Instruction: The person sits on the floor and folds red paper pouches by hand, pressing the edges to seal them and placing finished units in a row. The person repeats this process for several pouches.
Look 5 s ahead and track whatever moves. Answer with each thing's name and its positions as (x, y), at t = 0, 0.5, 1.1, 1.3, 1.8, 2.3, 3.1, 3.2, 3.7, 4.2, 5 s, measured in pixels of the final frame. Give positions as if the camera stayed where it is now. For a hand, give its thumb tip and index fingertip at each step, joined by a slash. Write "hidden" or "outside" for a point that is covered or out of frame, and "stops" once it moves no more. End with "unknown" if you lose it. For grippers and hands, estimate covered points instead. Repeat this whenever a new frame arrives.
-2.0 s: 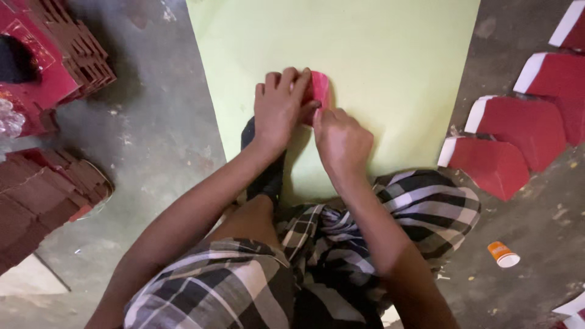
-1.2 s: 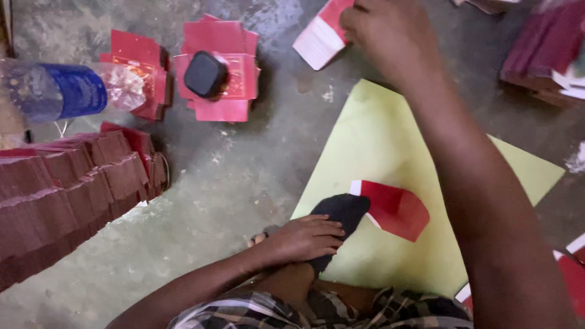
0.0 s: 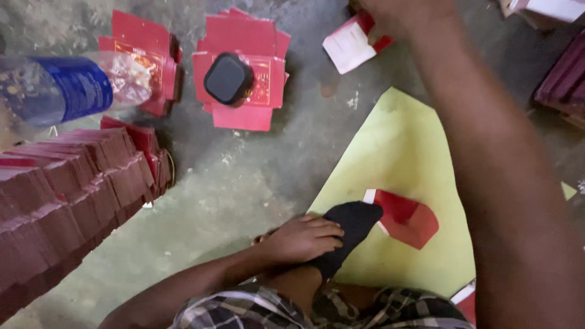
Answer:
stack of red and white paper pouch blanks: (356, 38) (370, 129) (386, 233) (390, 240) (408, 244) (395, 232) (369, 165) (373, 161) (371, 173) (385, 220) (392, 238)
left hand: (325, 251)/(336, 248) (330, 246)/(335, 239) (370, 235)/(376, 212) (380, 245)/(377, 236) (399, 250)/(398, 244) (393, 241)/(392, 228) (348, 172)/(354, 166) (349, 171)/(358, 164) (353, 174)/(362, 164) (386, 232)/(387, 225) (386, 242)/(383, 234)

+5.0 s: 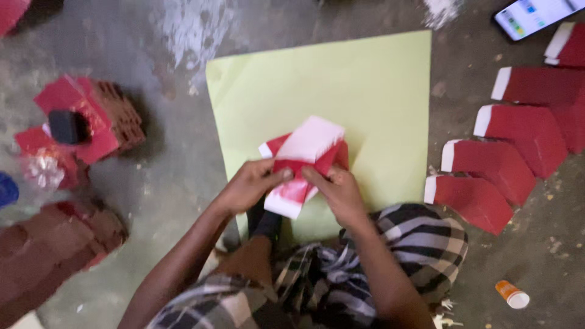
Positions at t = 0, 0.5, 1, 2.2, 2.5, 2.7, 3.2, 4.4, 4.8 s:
stack of red and white paper pouch blanks: (303, 164) (304, 163) (306, 160) (288, 141) (283, 141) (289, 140) (286, 152) stops
left hand: (293, 170)/(299, 167) (291, 170)/(298, 166) (291, 173)/(298, 168) (271, 142)/(271, 131) (267, 151)/(272, 131) (271, 141)/(270, 131) (274, 176)/(275, 143) (279, 177)/(274, 143) (279, 177)/(274, 144)
right hand: (306, 168)/(304, 159) (305, 173)/(307, 177) (304, 169)/(307, 166) (321, 154)/(319, 143) (320, 152)/(316, 142) (322, 148)/(319, 137) (319, 145)/(315, 140) (303, 138)/(308, 129) (306, 139)/(310, 130)

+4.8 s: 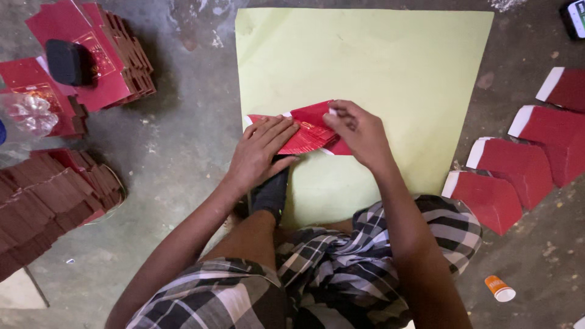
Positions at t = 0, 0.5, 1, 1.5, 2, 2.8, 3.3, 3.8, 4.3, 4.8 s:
right hand: (329, 121)/(333, 112) (325, 122)/(331, 112) (325, 121)/(330, 112) (323, 119)/(329, 110) (319, 118)/(326, 107) (322, 122)/(322, 113) (315, 120)/(319, 108) (314, 117)/(321, 103) (318, 118)/(327, 106) (319, 116)/(326, 105)

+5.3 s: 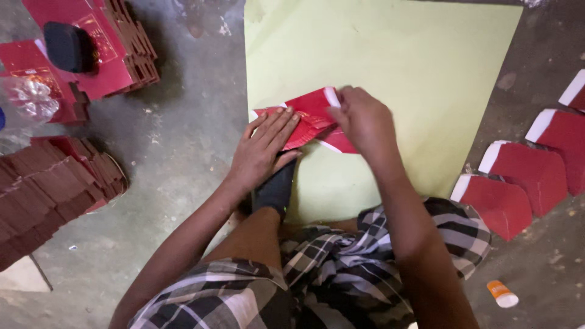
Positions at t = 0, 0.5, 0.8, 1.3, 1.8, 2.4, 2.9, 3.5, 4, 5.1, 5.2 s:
stack of red and white paper pouch blanks: (306, 117) (303, 117) (309, 117) (302, 113) (302, 120) (304, 122) (306, 114) (300, 112) (295, 115) stops
left hand: (301, 155)/(297, 116) (299, 147)/(297, 113) (299, 155)/(296, 123) (297, 156)/(293, 117) (278, 143)/(294, 120) (277, 141)/(294, 117) (288, 137)/(297, 119) (279, 141)/(292, 118) stops
right hand: (322, 112)/(330, 99) (319, 112)/(321, 98) (325, 111)/(328, 98) (321, 113)/(327, 99) (317, 110)/(326, 95) (319, 110)/(325, 99) (324, 109)/(327, 97) (319, 103)/(328, 95) (314, 105)/(322, 93) stops

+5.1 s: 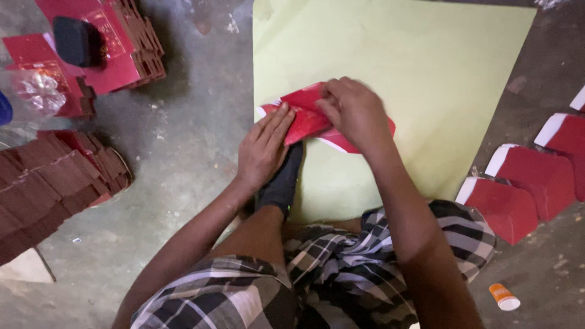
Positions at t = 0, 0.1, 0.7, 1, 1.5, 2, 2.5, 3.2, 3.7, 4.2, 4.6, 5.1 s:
stack of red and white paper pouch blanks: (303, 113) (299, 114) (301, 111) (297, 110) (299, 108) (295, 113) (296, 116) (292, 111) (292, 110) (291, 109) (289, 105) (288, 104)
left hand: (284, 141)/(292, 115) (285, 141)/(291, 114) (285, 139)/(289, 115) (287, 141)/(288, 113) (285, 141)/(289, 117) (283, 141)/(286, 117) (283, 143)/(284, 115) (282, 141)/(282, 114) (281, 139)/(280, 113) (280, 137)/(278, 114) (278, 134)/(274, 112) (278, 134)/(272, 111)
right hand: (315, 105)/(321, 90) (318, 108)/(325, 92) (309, 103)/(318, 88) (305, 108)/(317, 95) (315, 106)/(321, 91) (310, 106)/(317, 91) (307, 106)/(313, 90) (306, 105)/(314, 91) (304, 104)/(311, 89) (299, 105)/(307, 91) (291, 107)/(301, 89) (293, 107)/(300, 90)

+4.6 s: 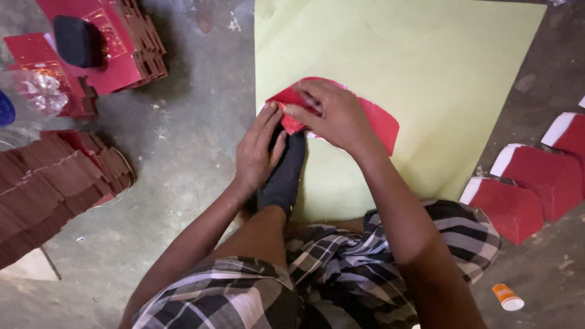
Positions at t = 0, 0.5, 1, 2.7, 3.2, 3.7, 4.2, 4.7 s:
stack of red and white paper pouch blanks: (292, 104) (291, 104) (296, 102) (319, 115) (327, 121) (342, 117) (312, 101) (348, 129)
left hand: (281, 134)/(277, 111) (280, 134)/(274, 111) (290, 126)/(279, 95) (312, 116)/(289, 80) (310, 126)/(315, 84) (320, 129)/(336, 92) (307, 119)/(301, 97) (348, 146)/(348, 121)
right hand: (294, 107)/(304, 89) (296, 106)/(303, 90) (308, 103)/(305, 88) (368, 156)/(407, 143) (327, 131)/(342, 96) (325, 156)/(347, 125) (347, 103)/(321, 74) (387, 120)/(416, 91)

